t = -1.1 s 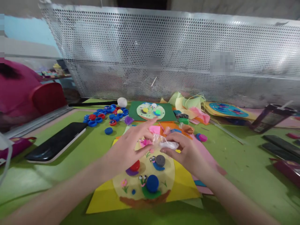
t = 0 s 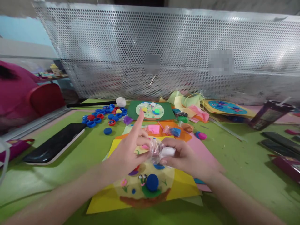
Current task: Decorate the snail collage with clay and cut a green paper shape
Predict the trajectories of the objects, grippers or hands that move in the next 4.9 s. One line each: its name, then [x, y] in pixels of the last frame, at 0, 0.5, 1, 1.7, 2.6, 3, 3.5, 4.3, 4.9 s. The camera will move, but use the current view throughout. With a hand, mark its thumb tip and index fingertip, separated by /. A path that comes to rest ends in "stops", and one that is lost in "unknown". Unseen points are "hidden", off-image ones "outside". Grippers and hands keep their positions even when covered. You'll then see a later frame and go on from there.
white clay in clear plastic bag: [164, 151] [175, 137] [176, 131] [171, 135] [172, 135] [173, 135] [173, 135] [169, 133] [168, 133]
left hand: [151, 147]/[142, 110] [147, 134]/[127, 95] [149, 132]/[145, 120] [136, 136]/[136, 124] [137, 135]/[138, 128] [137, 138]/[138, 129] [137, 140]/[135, 141] [144, 143]/[145, 144] [174, 163]/[179, 164]
right hand: [159, 161]/[161, 155] [171, 138]/[172, 137] [173, 130]/[171, 131] [167, 134]/[165, 135] [168, 134]/[166, 135] [169, 133]/[166, 133] [169, 133]/[166, 133] [165, 131]/[166, 136] [166, 130]/[164, 129]

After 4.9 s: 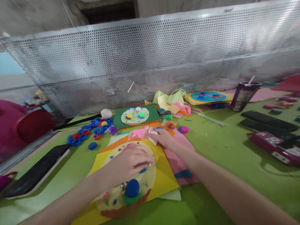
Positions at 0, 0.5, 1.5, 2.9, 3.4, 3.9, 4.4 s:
white clay in clear plastic bag: [152, 135] [153, 135] [153, 136] [135, 154] [134, 157] stops
left hand: [151, 164]/[157, 164] [151, 166]/[159, 166] [141, 172]/[154, 144] [129, 155]/[110, 122] [127, 157]/[108, 123] [124, 154]/[112, 124] [128, 155]/[110, 126]
right hand: [148, 133]/[148, 132] [147, 135]/[150, 138] [147, 135]/[151, 139] [130, 156]/[131, 144] [128, 160]/[131, 145] [130, 159]/[131, 148] [131, 156]/[134, 147]

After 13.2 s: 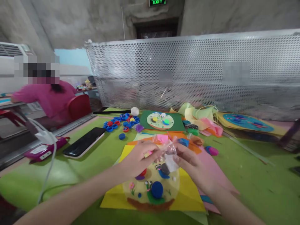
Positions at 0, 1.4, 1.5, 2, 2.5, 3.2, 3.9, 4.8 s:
white clay in clear plastic bag: [171, 159] [174, 166] [175, 166] [174, 155] [193, 140] [184, 140] stops
left hand: [162, 152]/[158, 163] [170, 147]/[159, 156] [170, 147]/[159, 156] unknown
right hand: [170, 156]/[166, 155] [176, 148]/[175, 150] [177, 148]/[176, 150] [180, 141]/[180, 144] [198, 131]/[197, 133] [194, 137]/[197, 133] [183, 145]/[183, 138] [187, 146]/[183, 137]

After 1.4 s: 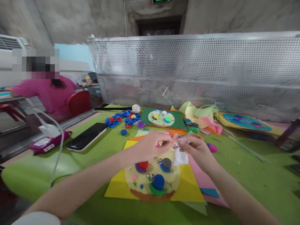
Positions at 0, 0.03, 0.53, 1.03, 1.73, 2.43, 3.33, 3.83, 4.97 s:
white clay in clear plastic bag: [180, 154] [181, 154] [178, 146] [196, 133] [187, 133] [187, 133] [187, 133] [187, 133] [190, 138]
blue clay in clear plastic bag: [183, 139] [183, 139] [183, 139] [183, 139] [183, 139] [183, 139] [186, 140] [167, 142] [171, 140]
right hand: [179, 142]/[177, 145] [179, 142]/[177, 145] [182, 136]/[181, 139] [199, 128]/[198, 130] [195, 133]/[197, 130] [184, 142]/[183, 134] [187, 142]/[184, 133] [174, 147]/[165, 141] [187, 138]/[189, 128]

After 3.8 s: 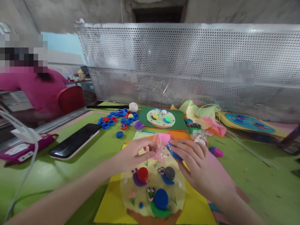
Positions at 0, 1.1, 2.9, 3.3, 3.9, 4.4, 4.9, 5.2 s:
white clay in clear plastic bag: [200, 141] [195, 143] [191, 145] stops
dark teal clay in clear plastic bag: [188, 121] [188, 121] [183, 120] [173, 133] [171, 150] [168, 157] [175, 164] [173, 163]
blue clay in clear plastic bag: [171, 149] [173, 142] stops
left hand: [155, 152]/[157, 153] [152, 149]/[155, 150] [145, 141]/[146, 144] [156, 153]/[156, 154] [163, 156]/[164, 162] [172, 171]/[160, 176] [167, 169]/[156, 175] [158, 161]/[148, 170]
right hand: [180, 157]/[169, 149] [190, 142]/[193, 131] [188, 111]/[186, 110] [181, 128]/[178, 135] [172, 158]/[170, 154] [172, 164]/[173, 173] [176, 166]/[181, 183] [175, 178]/[181, 170]

